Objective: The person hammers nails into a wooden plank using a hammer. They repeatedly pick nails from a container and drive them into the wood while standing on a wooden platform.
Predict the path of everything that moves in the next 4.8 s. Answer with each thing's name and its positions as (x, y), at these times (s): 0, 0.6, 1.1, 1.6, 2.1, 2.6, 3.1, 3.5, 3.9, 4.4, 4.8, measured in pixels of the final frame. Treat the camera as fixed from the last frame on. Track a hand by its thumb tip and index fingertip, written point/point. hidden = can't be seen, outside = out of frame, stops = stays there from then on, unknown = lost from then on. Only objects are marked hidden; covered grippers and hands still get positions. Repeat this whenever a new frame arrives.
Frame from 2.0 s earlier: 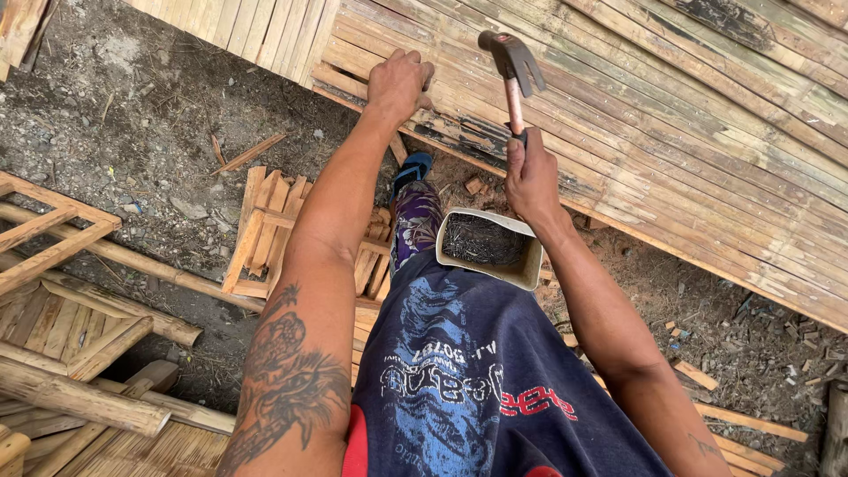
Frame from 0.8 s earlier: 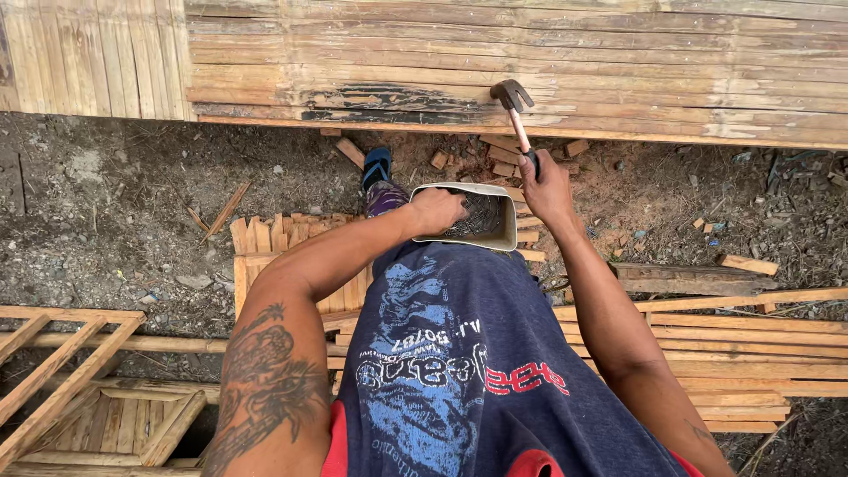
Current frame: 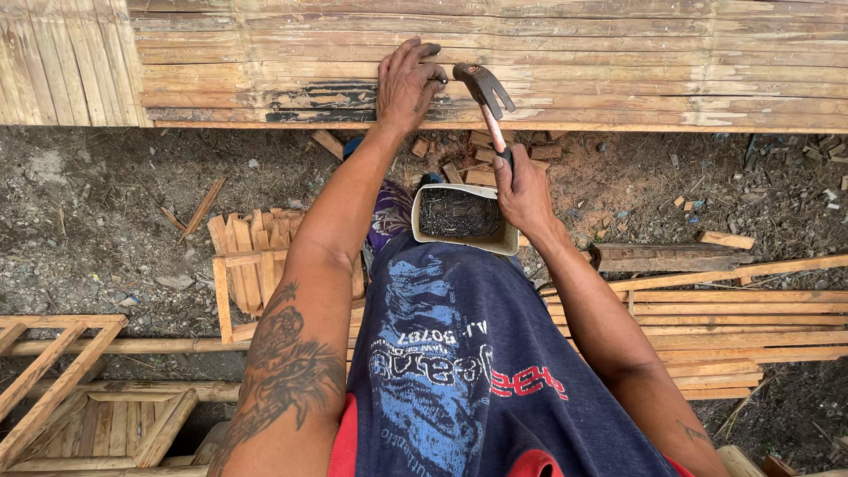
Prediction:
claw hammer: (489, 113) (479, 88) (579, 87) (434, 86) (309, 68) (296, 88) (277, 82) (274, 83) (280, 64) (273, 93) (306, 76)
left hand: (441, 89)/(440, 85) (419, 87)/(430, 57) (405, 103)/(422, 95) (424, 213)/(422, 211) (400, 215)/(407, 205) (248, 110)/(242, 105) (275, 96)/(270, 94) (283, 97)/(263, 92) (307, 99)/(234, 89) (306, 106)/(230, 92) (321, 146)/(319, 137)
right hand: (494, 157)/(503, 160) (494, 138)/(502, 149) (522, 138)/(519, 138) (449, 127)/(461, 134) (347, 106)/(357, 113) (329, 112)/(344, 117) (307, 118)/(320, 120) (312, 119)/(323, 116) (303, 109)/(312, 105) (308, 126)/(323, 122) (343, 110)/(359, 106)

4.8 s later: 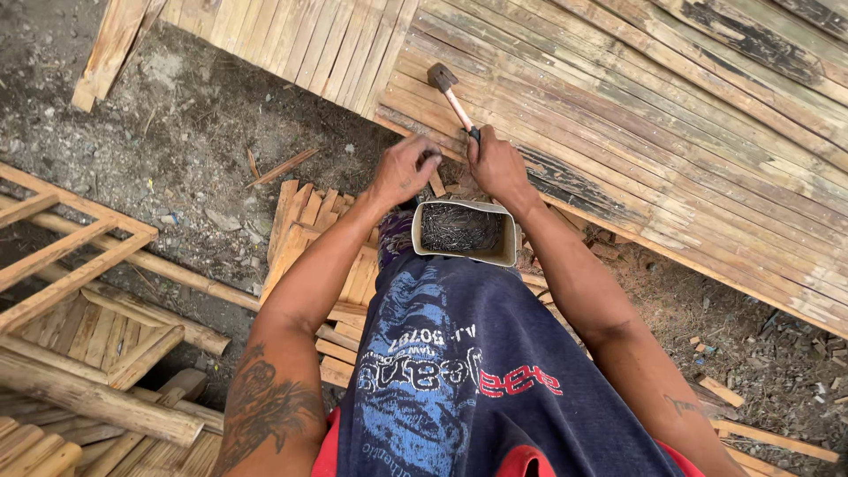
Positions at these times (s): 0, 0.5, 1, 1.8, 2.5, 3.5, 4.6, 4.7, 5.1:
claw hammer: (453, 99) (596, 170) (697, 268) (715, 263) (671, 242) (650, 222) (534, 140) (533, 130) (573, 158)
black-stained bamboo slat: (620, 223) (620, 223) (620, 223) (620, 223) (620, 223) (638, 222) (591, 217) (586, 207) (602, 212)
left hand: (436, 164)/(434, 154) (475, 238)/(467, 238) (645, 268)/(655, 263) (671, 226)/(675, 222) (608, 196)/(610, 181) (554, 202)/(569, 178) (492, 189)/(509, 164) (488, 183)/(509, 158) (507, 183)/(529, 158)
right hand: (472, 142)/(484, 144) (592, 214)/(592, 214) (677, 298)/(670, 300) (697, 297)/(692, 301) (649, 273)/(647, 282) (623, 251)/(626, 256) (545, 178)/(551, 173) (545, 174)/(553, 174) (571, 197)/(586, 190)

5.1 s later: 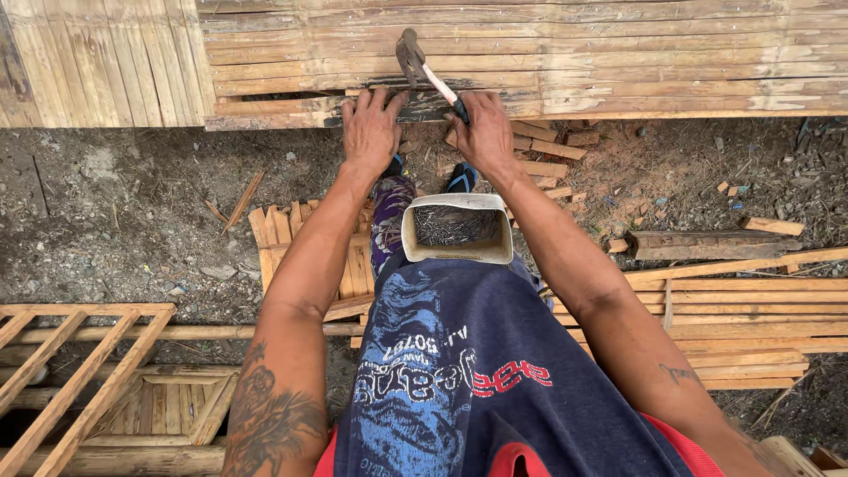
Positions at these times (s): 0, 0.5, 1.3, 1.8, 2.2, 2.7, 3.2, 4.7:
claw hammer: (429, 76) (678, 150) (636, 103) (590, 113) (511, 112) (402, 106) (402, 93) (392, 105)
black-stained bamboo slat: (517, 110) (547, 120) (542, 103) (542, 103) (542, 103) (542, 103) (542, 103) (550, 105)
left hand: (395, 132)/(402, 97) (517, 123)/(550, 94) (495, 220)/(490, 221) (498, 214)/(505, 208) (369, 70)/(366, 59) (368, 97)/(361, 90) (349, 99)/(335, 88) (315, 117)/(325, 102)
right hand: (450, 116)/(461, 101) (647, 173)/(636, 167) (620, 153)/(617, 161) (587, 149)/(591, 158) (522, 150)/(531, 149) (425, 135)/(427, 123) (422, 127)/(433, 127) (425, 139)/(437, 137)

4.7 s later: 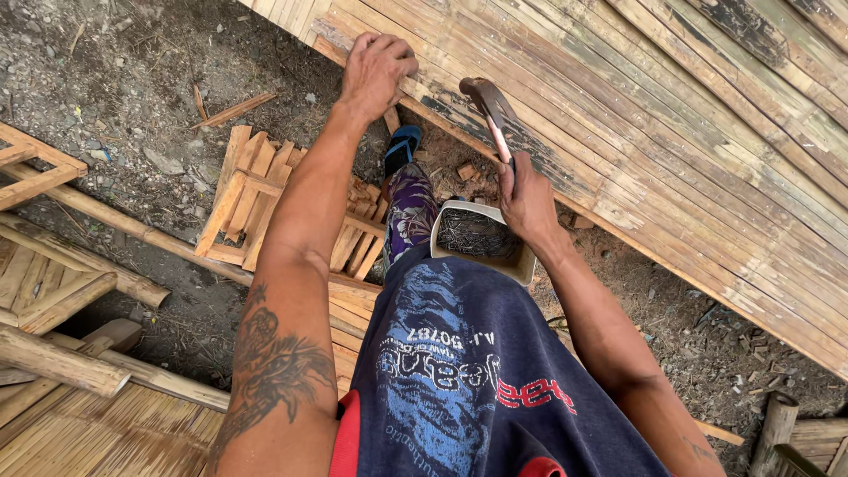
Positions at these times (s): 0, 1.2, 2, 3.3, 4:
claw hammer: (493, 122) (486, 101) (402, 44) (360, 40) (358, 26)
left hand: (391, 78)/(412, 73) (443, 245)/(440, 246) (422, 186)/(431, 174) (353, 48)/(325, 39) (379, 74)/(368, 87)
right hand: (504, 168)/(511, 172) (492, 142)/(500, 147) (422, 83)/(426, 95) (389, 81)/(403, 82) (379, 78)/(387, 72)

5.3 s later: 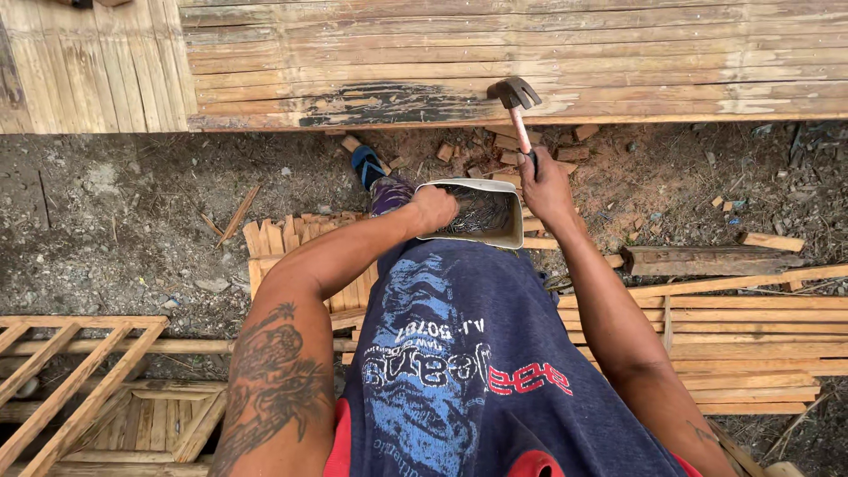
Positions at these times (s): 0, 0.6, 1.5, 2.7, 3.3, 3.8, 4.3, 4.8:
claw hammer: (517, 115) (506, 121) (516, 96) (576, 121) (609, 140) (639, 177) (589, 128) (592, 137)
left hand: (449, 212)/(443, 216) (448, 120)/(451, 109) (445, 121)/(455, 109) (476, 232)/(478, 223) (550, 136)/(550, 129) (535, 119)/(552, 99) (469, 241)/(464, 244) (477, 224)/(479, 227)
right hand: (520, 157)/(527, 162) (514, 157)/(522, 161) (520, 147)/(522, 148) (577, 160)/(575, 164) (607, 190)/(611, 195) (606, 184)/(602, 185) (590, 175)/(593, 179) (586, 173)/(589, 179)

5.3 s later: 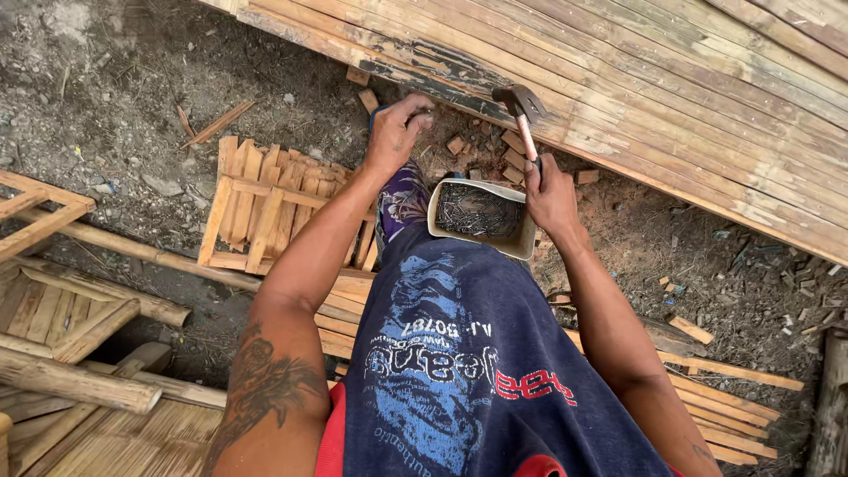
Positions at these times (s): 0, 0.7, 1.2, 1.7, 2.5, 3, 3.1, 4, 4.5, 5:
claw hammer: (522, 122) (453, 101) (481, 100) (445, 108) (455, 94) (383, 78) (359, 60) (327, 46) (301, 44) (328, 8)
left hand: (425, 115)/(430, 102) (429, 91)/(419, 81) (401, 88)/(395, 77) (394, 90)/(392, 77) (431, 208)/(430, 208) (420, 208)/(426, 207) (415, 203)/(419, 205) (315, 64)/(311, 64) (333, 73)/(292, 86) (335, 82)/(308, 91)
right hand: (529, 161)/(533, 172) (472, 142)/(479, 131) (489, 146)/(492, 132) (472, 132)/(479, 125) (475, 139)/(487, 137) (409, 108)/(423, 112) (391, 95)/(405, 98) (352, 86)/(358, 77) (345, 90)/(356, 88) (333, 71)/(337, 67)

